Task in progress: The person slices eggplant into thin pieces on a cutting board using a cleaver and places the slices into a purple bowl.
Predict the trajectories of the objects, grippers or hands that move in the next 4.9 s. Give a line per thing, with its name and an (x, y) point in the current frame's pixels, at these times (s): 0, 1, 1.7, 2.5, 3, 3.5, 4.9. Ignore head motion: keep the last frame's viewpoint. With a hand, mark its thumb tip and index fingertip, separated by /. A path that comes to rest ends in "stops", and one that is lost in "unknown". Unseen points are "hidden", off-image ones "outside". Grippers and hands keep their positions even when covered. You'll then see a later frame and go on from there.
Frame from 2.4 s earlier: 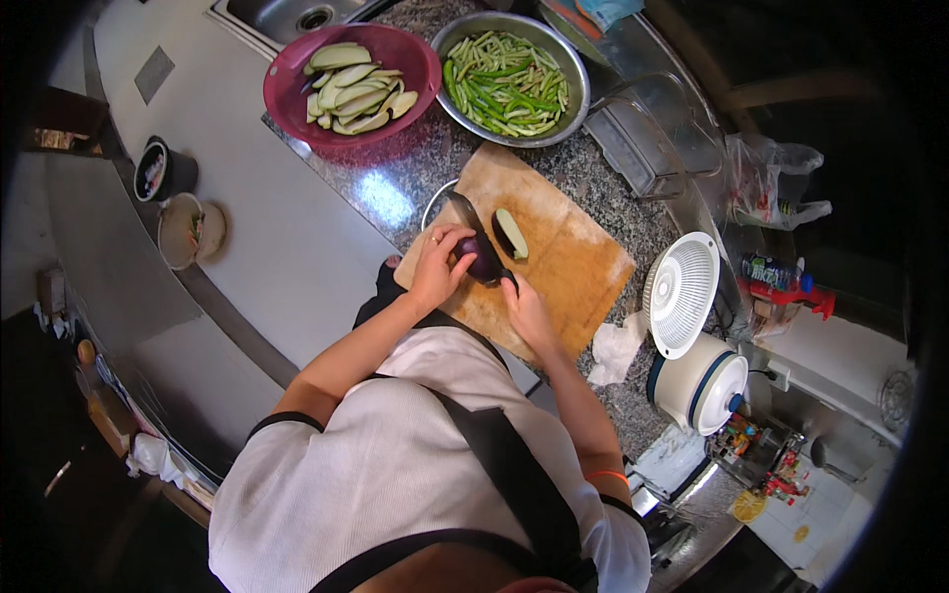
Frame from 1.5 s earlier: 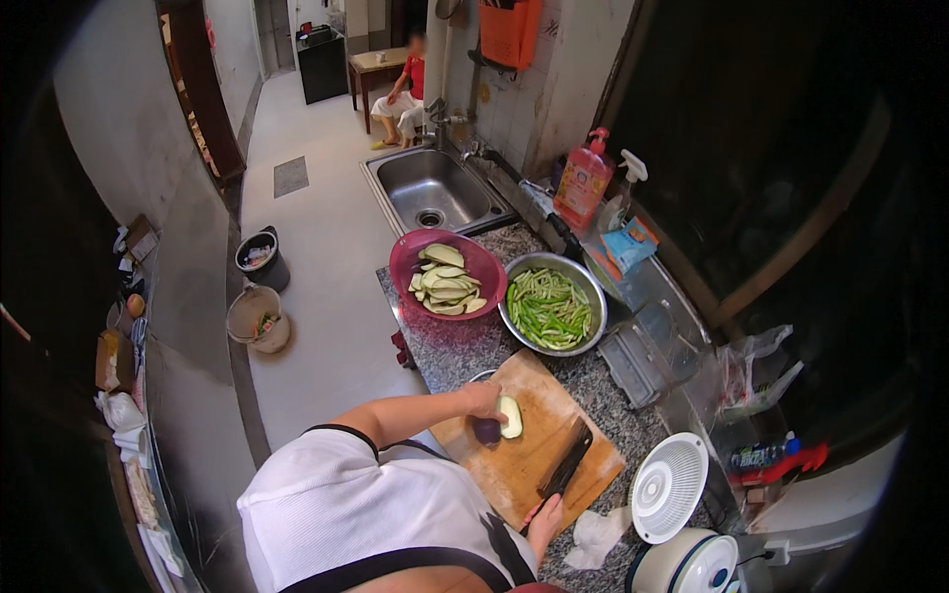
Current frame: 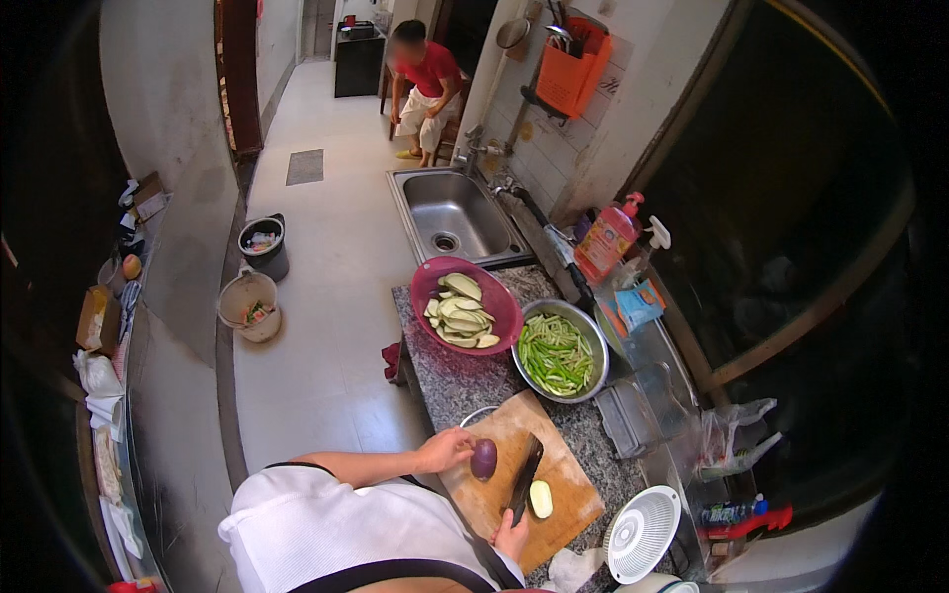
cleaver with black handle: (526, 473) (519, 483) (517, 487) (500, 474) (497, 481) (505, 480) (519, 480)
left hand: (474, 454)/(474, 448) (446, 433)/(445, 432) (450, 442)/(441, 442) (464, 464)/(486, 448) (479, 472)/(492, 449) (473, 474)/(493, 447) (396, 279)/(378, 230)
right hand: (508, 511)/(508, 514) (502, 506)/(511, 512) (500, 515)/(510, 516) (485, 509)/(497, 505) (481, 508)/(501, 501) (483, 511)/(498, 506) (505, 509)/(523, 503)

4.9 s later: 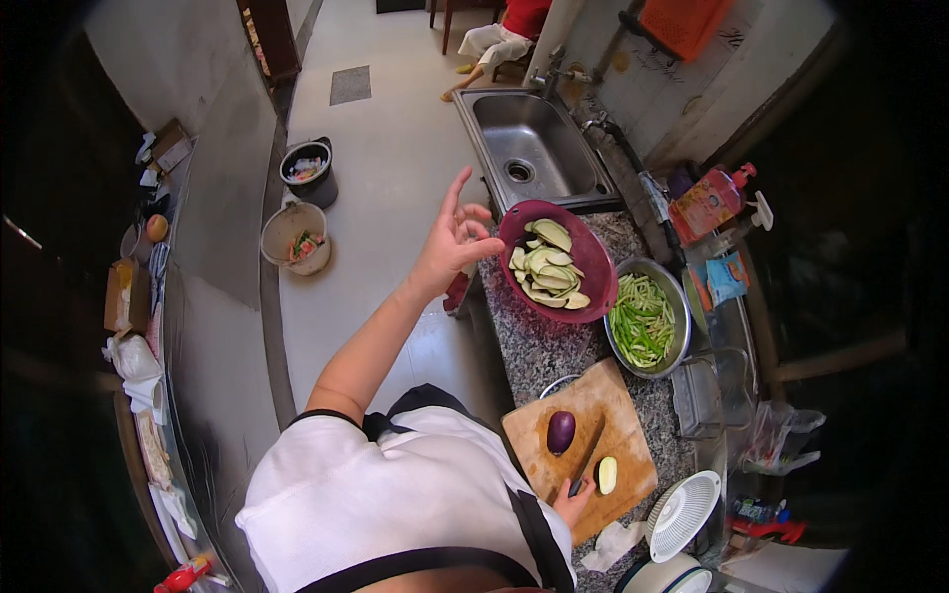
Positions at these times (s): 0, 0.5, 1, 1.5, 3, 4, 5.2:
cleaver with black handle: (589, 451) (585, 445) (583, 457) (583, 460) (590, 460) (564, 450) (562, 449)
left hand: (497, 245)/(468, 177) (500, 275)/(471, 203) (488, 281)/(453, 221) (490, 249)/(466, 191) (536, 476)/(539, 470) (544, 434)/(557, 426) (544, 431)/(553, 422)
right hand: (572, 480)/(589, 474) (562, 479)/(576, 479) (560, 483)/(578, 484) (557, 485)/(576, 487) (571, 490)/(581, 486) (553, 494)/(566, 479) (550, 495)/(562, 480)

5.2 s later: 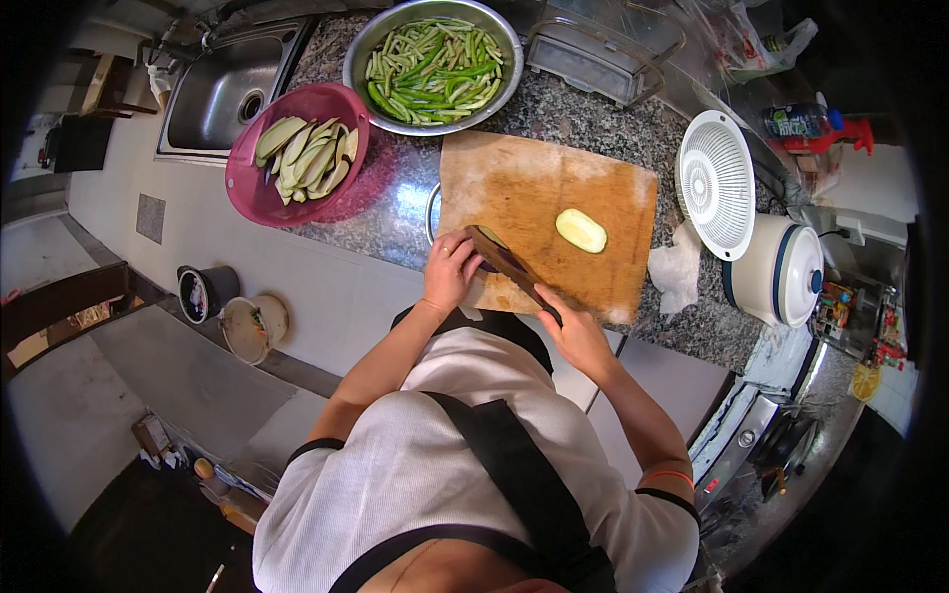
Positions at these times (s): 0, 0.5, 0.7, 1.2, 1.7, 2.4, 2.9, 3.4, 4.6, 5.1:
cleaver with black handle: (506, 262) (478, 235) (491, 244) (492, 251) (503, 261) (504, 238) (524, 269) (502, 268) (500, 265) (485, 232)
right hand: (541, 315)/(541, 286) (515, 279)/(514, 255) (526, 289)/(526, 262) (528, 294)/(526, 268) (545, 309)/(542, 281) (543, 276)/(537, 255) (551, 302)/(546, 278) (543, 319)/(543, 290) (535, 313)/(534, 286) (519, 270)/(520, 250)

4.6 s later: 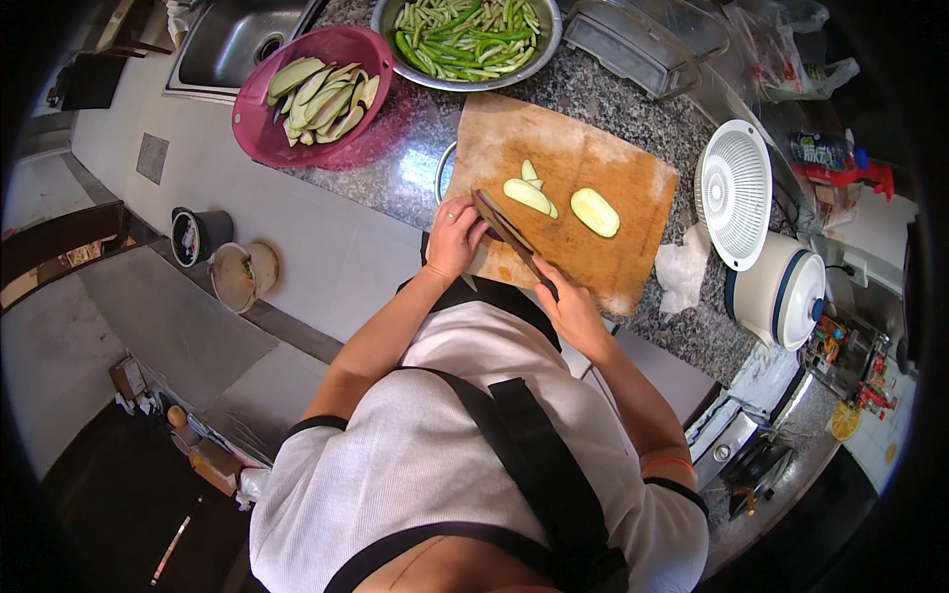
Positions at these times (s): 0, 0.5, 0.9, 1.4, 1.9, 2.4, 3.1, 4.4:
cleaver with black handle: (507, 233) (496, 197) (512, 236) (496, 198) (508, 236) (496, 220) (502, 196) (488, 215)
right hand: (538, 287)/(540, 260) (526, 241)/(529, 221) (546, 295)/(549, 267) (526, 239)/(529, 222) (537, 287)/(541, 260) (532, 269)/(535, 247) (526, 247)/(529, 229) (515, 262)/(519, 246)

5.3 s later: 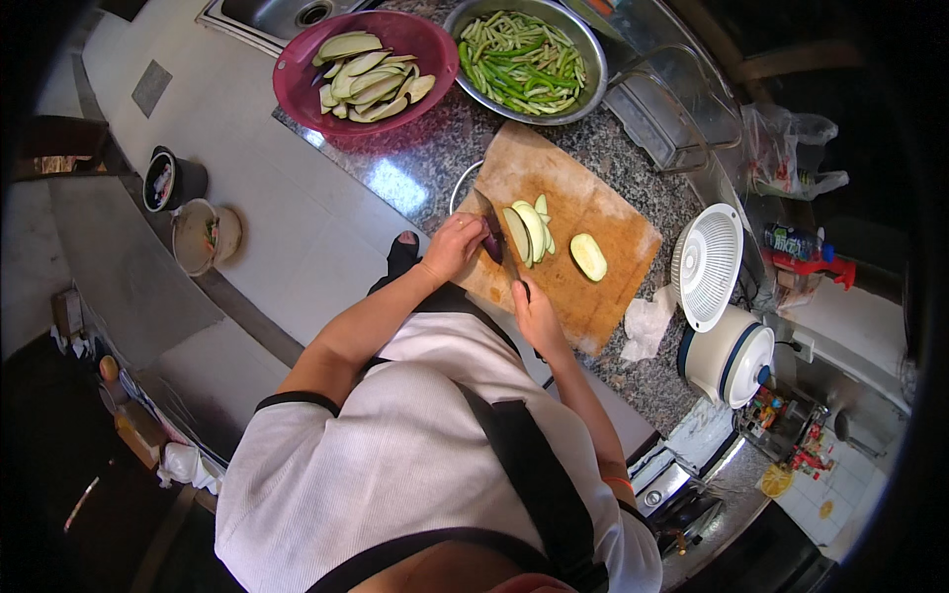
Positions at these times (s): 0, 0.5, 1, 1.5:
right hand: (516, 288)/(515, 278) (525, 289)/(524, 278) (510, 270)/(509, 260) (521, 295)/(520, 285)

